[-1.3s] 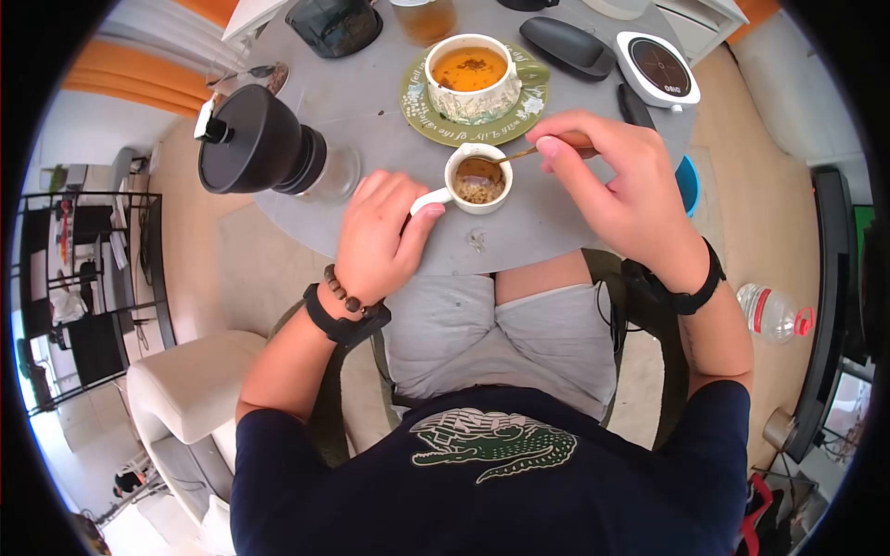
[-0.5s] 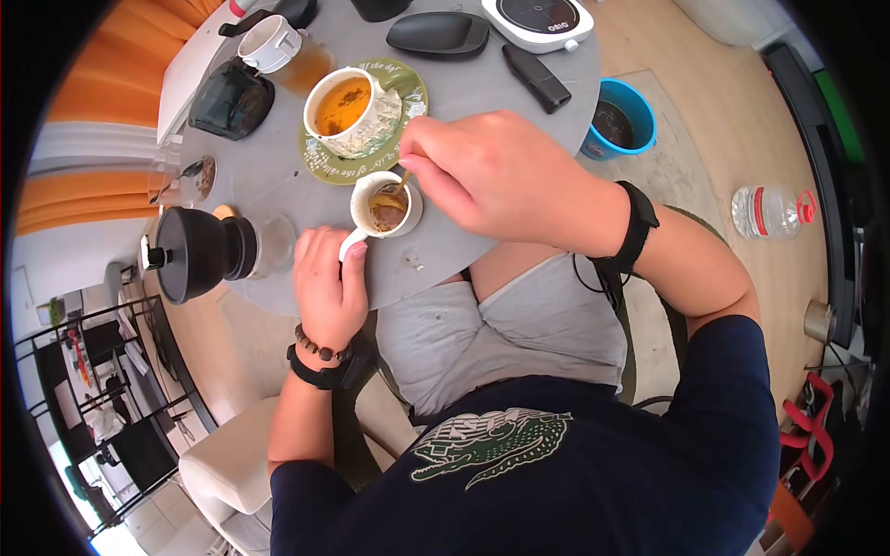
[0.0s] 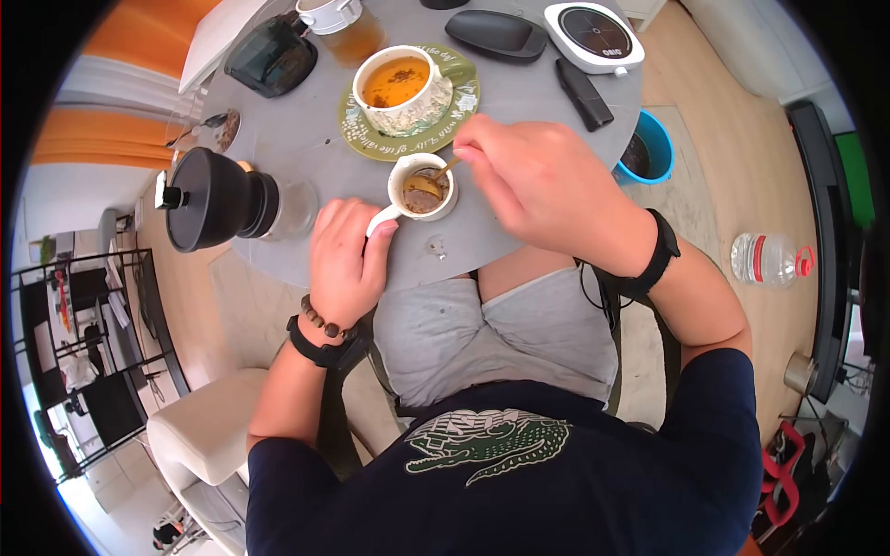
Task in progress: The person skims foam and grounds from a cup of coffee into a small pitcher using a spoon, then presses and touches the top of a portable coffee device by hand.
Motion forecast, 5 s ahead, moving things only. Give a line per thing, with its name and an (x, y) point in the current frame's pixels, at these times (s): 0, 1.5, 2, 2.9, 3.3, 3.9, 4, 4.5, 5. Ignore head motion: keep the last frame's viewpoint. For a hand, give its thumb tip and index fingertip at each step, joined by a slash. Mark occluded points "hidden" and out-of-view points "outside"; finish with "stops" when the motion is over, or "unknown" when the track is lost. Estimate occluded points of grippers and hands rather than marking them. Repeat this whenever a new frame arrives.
long gold spoon: (449, 165) (439, 183) (450, 173) (438, 170) (437, 169) (456, 162) (450, 163) (448, 163) (443, 164)
right hand: (466, 161)/(470, 153) (468, 185)/(452, 169) (487, 172)/(481, 150) (473, 166)/(463, 157) (468, 165)/(465, 160) (479, 141)/(494, 135) (473, 144)/(489, 139) (469, 147)/(484, 144) (469, 153)/(472, 142)

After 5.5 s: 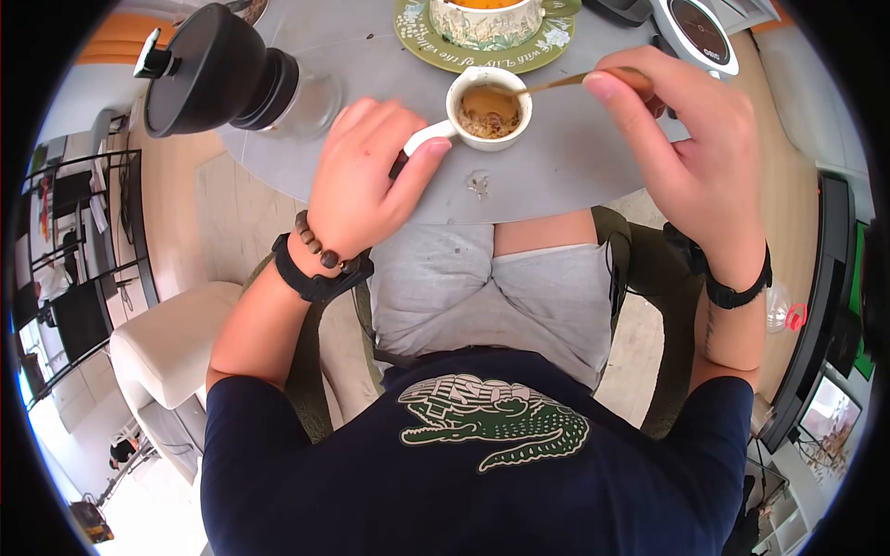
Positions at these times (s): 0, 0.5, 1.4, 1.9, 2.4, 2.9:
small white ceramic pitcher: (488, 110) (491, 110) (493, 117) (498, 129) stops
long gold spoon: (556, 83) (561, 80) (587, 92) (580, 108) (586, 103) (596, 100)
right hand: (599, 85)/(608, 76) (601, 90)/(606, 78) (635, 98)/(644, 106) (618, 115)/(637, 123) (630, 114)/(635, 122) (635, 107)/(643, 118)

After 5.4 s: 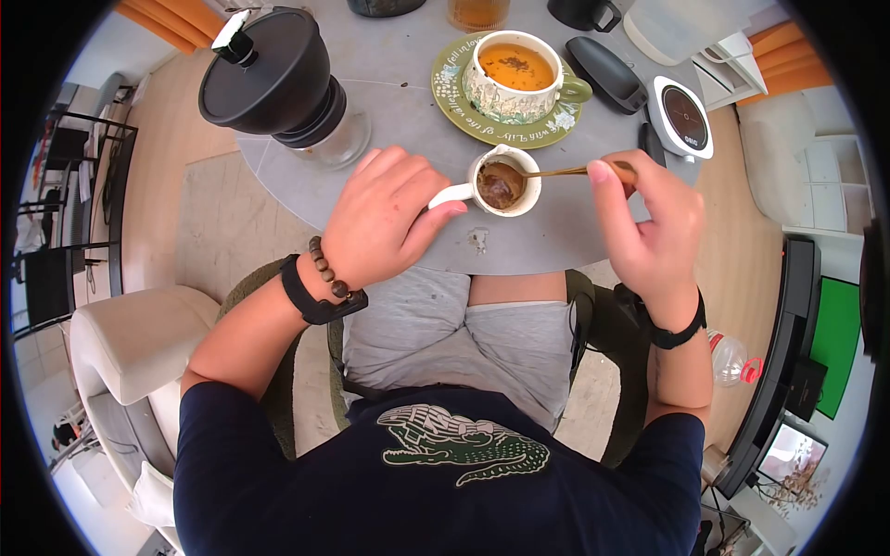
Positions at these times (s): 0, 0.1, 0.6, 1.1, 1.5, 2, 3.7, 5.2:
long gold spoon: (558, 172) (557, 171) (559, 167) (549, 203) (558, 186) (540, 210) (552, 204) (580, 186)
right hand: (592, 170)/(599, 178) (591, 162)/(598, 174) (593, 153)/(592, 172) (572, 231)/(588, 221) (586, 203)/(596, 201) (566, 227)/(576, 224) (582, 216)/(586, 216) (639, 179)/(619, 194)

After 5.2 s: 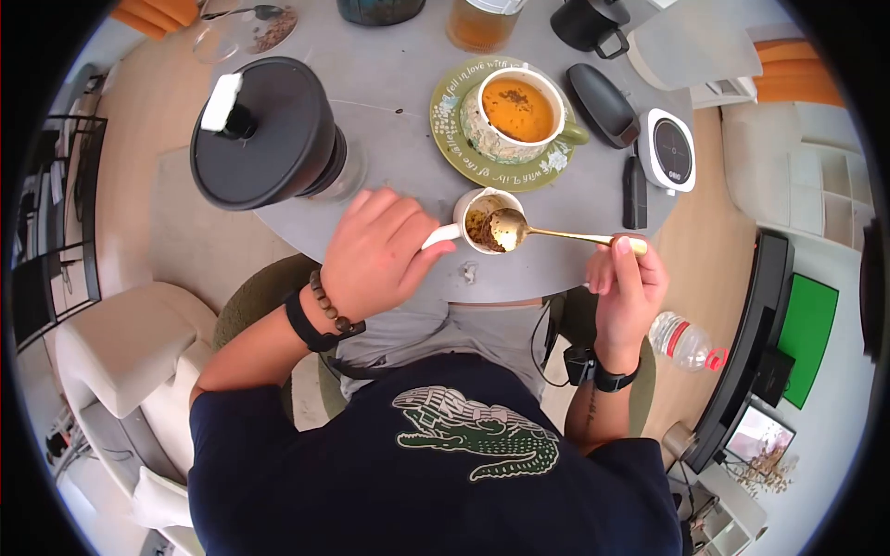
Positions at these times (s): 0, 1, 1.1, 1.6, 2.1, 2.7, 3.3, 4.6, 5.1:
long gold spoon: (567, 235) (544, 219) (542, 218) (552, 221) (552, 222) (550, 225) (553, 227) (551, 223) (563, 220)
right hand: (621, 236)/(602, 245) (571, 227)/(574, 228) (571, 227)/(574, 227) (573, 235)/(581, 234) (580, 230)/(581, 232) (580, 232)/(582, 234) (571, 243)/(580, 240) (575, 231)/(580, 239) (584, 226)/(591, 240)

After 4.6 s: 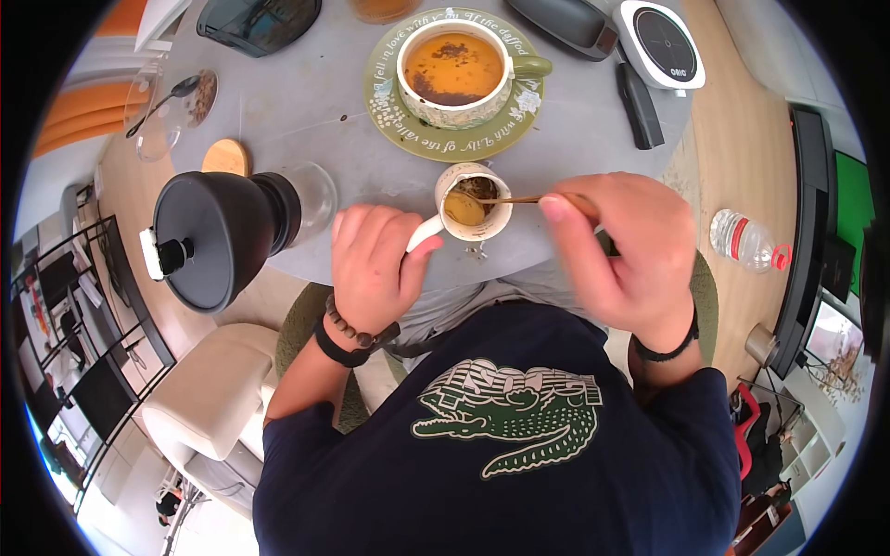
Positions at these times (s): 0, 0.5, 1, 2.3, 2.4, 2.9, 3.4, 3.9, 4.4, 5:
long gold spoon: (519, 200) (530, 195) (519, 187) (510, 221) (504, 225) (504, 228) (508, 218) (516, 228) (528, 225) (570, 199)
left hand: (438, 241)/(421, 226) (433, 235)/(418, 226) (427, 235)/(413, 231) (434, 243)/(415, 237) (432, 243)/(412, 236) (424, 240)/(404, 231) (429, 240)/(410, 230) stops
right hand: (552, 201)/(561, 209) (559, 195)/(575, 209) (545, 192)/(559, 199) (550, 253)/(545, 229) (549, 253)/(542, 229) (553, 259)/(549, 234) (549, 246)/(543, 227) (555, 235)/(557, 222) (570, 235)/(575, 232) (615, 202)/(623, 204)

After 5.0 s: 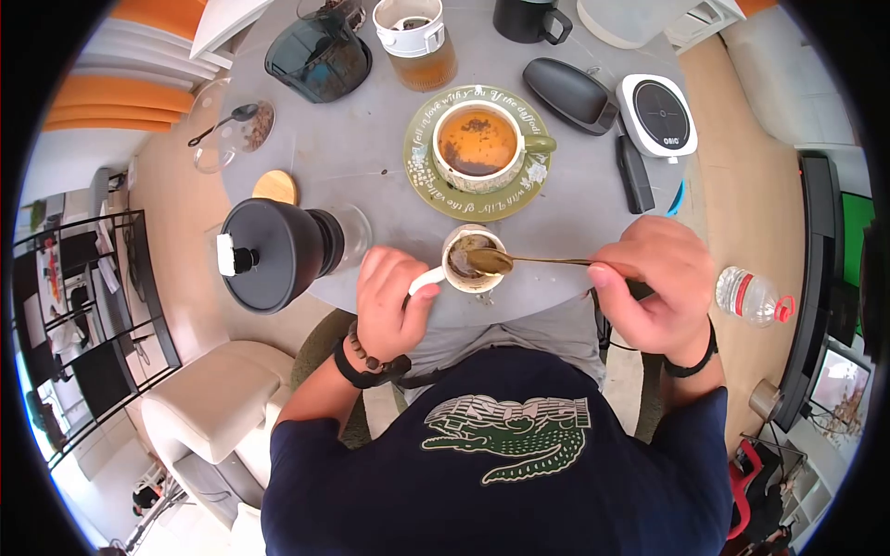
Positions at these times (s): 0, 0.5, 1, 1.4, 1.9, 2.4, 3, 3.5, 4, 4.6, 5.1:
small white ceramic pitcher: (473, 259) (489, 244) (511, 217) (526, 211) (540, 216) (526, 205) (524, 233) (516, 230) (531, 229) (537, 236) (534, 224)
long gold spoon: (553, 260) (585, 215) (588, 138) (583, 145) (587, 151) (573, 149) (564, 128) (579, 138) (572, 158) (580, 169) (576, 161)
left hand: (441, 285)/(428, 277) (451, 271)/(437, 267) (456, 239)/(447, 245) (465, 225)/(463, 243) (473, 218)/(473, 252) (468, 221)/(466, 252) (472, 269)/(452, 262) (466, 267)/(452, 265) (470, 235)/(463, 256) (467, 232)/(470, 269) (475, 240)/(472, 261)
right hand: (591, 262)/(594, 264) (627, 221)/(633, 217) (641, 137)/(629, 142) (634, 133)/(621, 150) (636, 133)/(626, 156) (625, 126)/(615, 151) (616, 126)/(603, 137) (628, 144)/(621, 148) (620, 132)/(609, 158) (630, 145)/(618, 170) (628, 138)/(616, 164)

